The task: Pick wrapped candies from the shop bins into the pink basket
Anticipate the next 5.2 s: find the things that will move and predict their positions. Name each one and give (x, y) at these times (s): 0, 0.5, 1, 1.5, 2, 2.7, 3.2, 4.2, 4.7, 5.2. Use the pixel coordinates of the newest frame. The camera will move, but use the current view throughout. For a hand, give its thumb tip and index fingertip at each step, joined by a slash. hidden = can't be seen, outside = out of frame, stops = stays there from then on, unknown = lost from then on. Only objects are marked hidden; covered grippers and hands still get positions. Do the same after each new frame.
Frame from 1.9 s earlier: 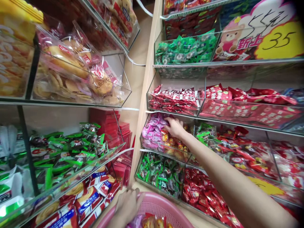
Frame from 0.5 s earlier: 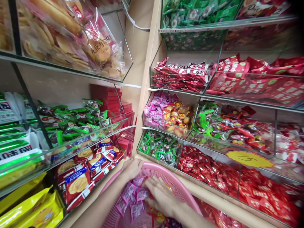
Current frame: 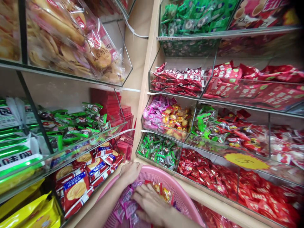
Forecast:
pink plastic basket: (151, 203) (148, 193) (147, 193) (148, 193) (149, 201) (149, 209) (149, 208) (148, 207) (149, 208) (151, 209)
pink wrapped candy: hidden hidden hidden (161, 121) (161, 115) (133, 195) hidden hidden hidden hidden
right hand: (137, 212)/(134, 201) (158, 123)/(154, 120) (159, 121)/(161, 118) (161, 121)/(162, 121) (165, 113)/(164, 115) (137, 191)/(136, 193) (132, 189)/(134, 191) (148, 218)/(150, 214) (151, 216)/(149, 214) (172, 200)/(169, 199)

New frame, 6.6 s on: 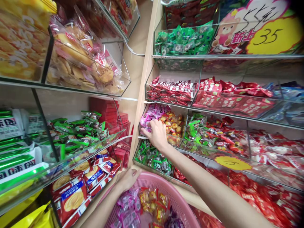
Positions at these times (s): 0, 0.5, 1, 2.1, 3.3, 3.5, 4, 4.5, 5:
pink plastic basket: (147, 205) (146, 204) (147, 212) (149, 217) (146, 205) (147, 205) (146, 206) (147, 208) (148, 216)
pink wrapped candy: hidden (147, 119) (149, 131) hidden hidden hidden hidden hidden hidden
pink wrapped candy: hidden hidden hidden hidden hidden (150, 116) (155, 118) (157, 122) (144, 184)
right hand: (144, 127)/(148, 127) (146, 121)/(148, 126) (154, 134)/(151, 137) outside (147, 119)/(147, 123) (150, 119)/(150, 122) (156, 118)/(155, 119) (157, 122)/(157, 122) (150, 184)/(152, 187)

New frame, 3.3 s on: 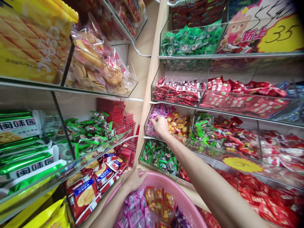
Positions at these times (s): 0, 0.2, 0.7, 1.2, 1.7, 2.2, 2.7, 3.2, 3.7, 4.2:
pink plastic basket: (153, 204) (154, 204) (152, 205) (154, 207) (155, 215) (154, 215) (154, 206) (152, 200) (154, 202) (156, 217)
pink wrapped candy: hidden (156, 116) (161, 119) (163, 122) (152, 183) hidden hidden hidden hidden hidden
pink wrapped candy: hidden hidden hidden hidden hidden hidden hidden hidden (158, 115) (148, 169)
right hand: (152, 119)/(153, 123) (155, 119)/(156, 122) (162, 118)/(161, 119) (163, 122)/(163, 122) (157, 183)/(160, 187) (146, 209)/(149, 210) (150, 171)/(155, 169) (156, 118)/(157, 113) (159, 116)/(158, 115) (153, 177)/(151, 167)

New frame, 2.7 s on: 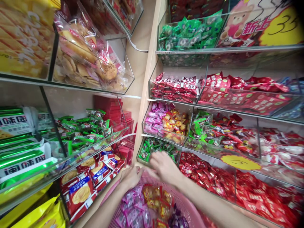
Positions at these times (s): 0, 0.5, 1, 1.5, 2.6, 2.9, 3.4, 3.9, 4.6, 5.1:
pink plastic basket: (151, 203) (149, 198) (151, 200) (153, 214) (153, 213) (153, 205) (150, 201) (152, 209) (152, 213) (153, 212)
pink wrapped candy: hidden hidden (156, 113) (144, 167) hidden hidden hidden hidden hidden hidden
pink wrapped candy: hidden hidden hidden hidden hidden hidden (151, 118) (151, 118) (132, 196) hidden
left hand: (143, 167)/(140, 173) (144, 167)/(140, 172) (145, 168)/(141, 173) (144, 166)/(141, 173) (143, 166)/(140, 172) (141, 170)/(139, 174) (141, 169)/(139, 173) (141, 169)/(139, 173) (142, 161)/(139, 170) (143, 162)/(139, 171)
right hand: (146, 169)/(151, 167) (154, 116)/(154, 111) (157, 114)/(156, 113) (150, 175)/(148, 164) (122, 222)/(120, 205) (138, 185)/(137, 178) (151, 120)/(151, 114) (151, 118)/(152, 113) (134, 201)/(133, 193) (123, 215)/(125, 204)

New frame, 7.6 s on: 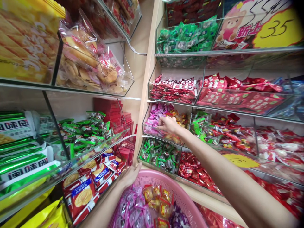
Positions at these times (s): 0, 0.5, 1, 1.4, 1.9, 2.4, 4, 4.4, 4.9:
pink plastic basket: (153, 204) (155, 209) (156, 212) (155, 209) (155, 205) (154, 202) (156, 215) (156, 212) (156, 208)
pink wrapped candy: (160, 122) (160, 121) (143, 184) hidden hidden hidden hidden hidden hidden
pink wrapped candy: hidden hidden hidden hidden hidden (158, 121) (146, 174) (135, 184) hidden
right hand: (157, 127)/(161, 126) (160, 117)/(164, 119) (145, 189)/(148, 188) (135, 194)/(137, 193) (141, 180)/(145, 179) (158, 122)/(161, 122) (152, 173)/(149, 174) (143, 181)/(140, 184) (142, 182)/(137, 182)

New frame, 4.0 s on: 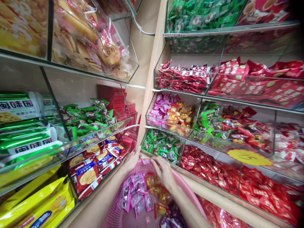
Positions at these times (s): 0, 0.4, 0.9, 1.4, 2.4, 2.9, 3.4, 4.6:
pink plastic basket: (154, 199) (154, 196) (155, 193) (156, 189) (154, 180) (153, 179) (154, 192) (152, 195)
pink wrapped candy: (146, 162) (136, 170) hidden hidden hidden hidden hidden hidden
left hand: (141, 147)/(142, 158) (141, 147)/(142, 159) (144, 148)/(142, 164) (147, 156)/(144, 164) (145, 159)/(145, 161) (143, 159)/(144, 160) (145, 160)/(144, 163) (146, 158)/(143, 167)
right hand: (153, 161)/(150, 162) (144, 168)/(140, 170) (143, 169)/(138, 169) (147, 174)/(143, 169) (168, 109)/(167, 105) (166, 107)/(167, 103) (166, 110)/(167, 103) (135, 181)/(128, 177)

